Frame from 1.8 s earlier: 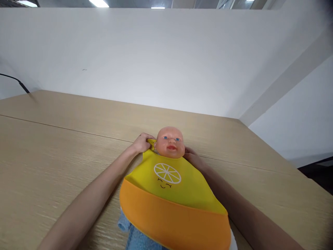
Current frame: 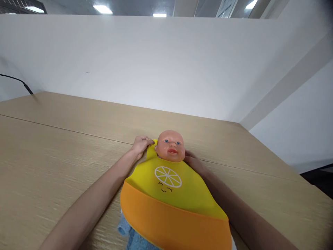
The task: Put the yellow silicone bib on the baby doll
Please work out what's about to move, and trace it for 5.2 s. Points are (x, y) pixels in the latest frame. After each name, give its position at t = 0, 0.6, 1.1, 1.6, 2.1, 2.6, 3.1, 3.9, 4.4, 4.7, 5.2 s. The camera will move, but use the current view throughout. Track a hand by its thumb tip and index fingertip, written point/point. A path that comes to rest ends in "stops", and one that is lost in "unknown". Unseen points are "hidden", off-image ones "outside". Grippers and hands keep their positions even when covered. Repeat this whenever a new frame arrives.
left hand: (155, 142)/(151, 143) (157, 147)/(156, 143) (151, 148)/(155, 142) (151, 149)/(153, 149) (153, 150)/(152, 151) (154, 147)/(154, 149) (157, 149)/(153, 151) (156, 153)/(154, 153) (152, 157)/(150, 156) (154, 157)/(152, 157) (156, 157)/(154, 156)

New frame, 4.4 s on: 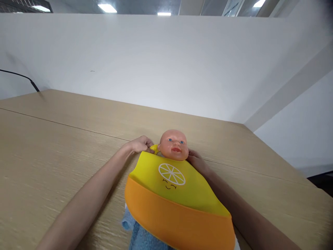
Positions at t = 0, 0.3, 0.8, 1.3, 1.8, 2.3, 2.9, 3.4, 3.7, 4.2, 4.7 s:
yellow and orange silicone bib: (174, 195) (174, 195) (174, 196) (173, 195) (172, 195) (172, 195) (170, 191) (169, 191) (171, 191) (175, 188) (176, 193)
right hand: (181, 156)/(175, 154) (181, 156)/(176, 154) (181, 156)/(177, 153) (181, 156)/(176, 152) (191, 162)/(182, 162) (194, 170)/(180, 165) (194, 168)/(186, 166) (196, 169)/(187, 162) (196, 170)/(188, 166) (195, 173)/(188, 164) (198, 177)/(191, 168)

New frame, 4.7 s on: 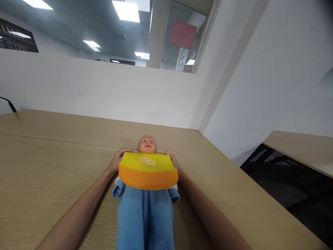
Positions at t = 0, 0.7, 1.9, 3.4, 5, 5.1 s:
left hand: (132, 157)/(133, 152) (131, 157)/(130, 156) (116, 179)/(119, 180) (120, 194)/(125, 189) (118, 155)/(123, 154) (118, 151)/(125, 153)
right hand: (163, 161)/(159, 158) (162, 158)/(162, 159) (178, 191)/(175, 190) (177, 195)/(169, 191) (174, 156)/(168, 158) (175, 153)/(167, 156)

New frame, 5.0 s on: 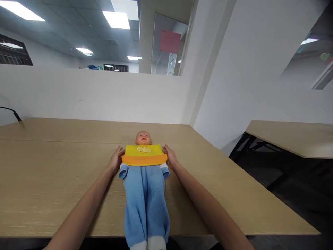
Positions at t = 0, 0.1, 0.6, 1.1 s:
left hand: (120, 147)/(124, 148) (120, 144)/(126, 146) (125, 140)/(132, 143) (127, 141)/(134, 143)

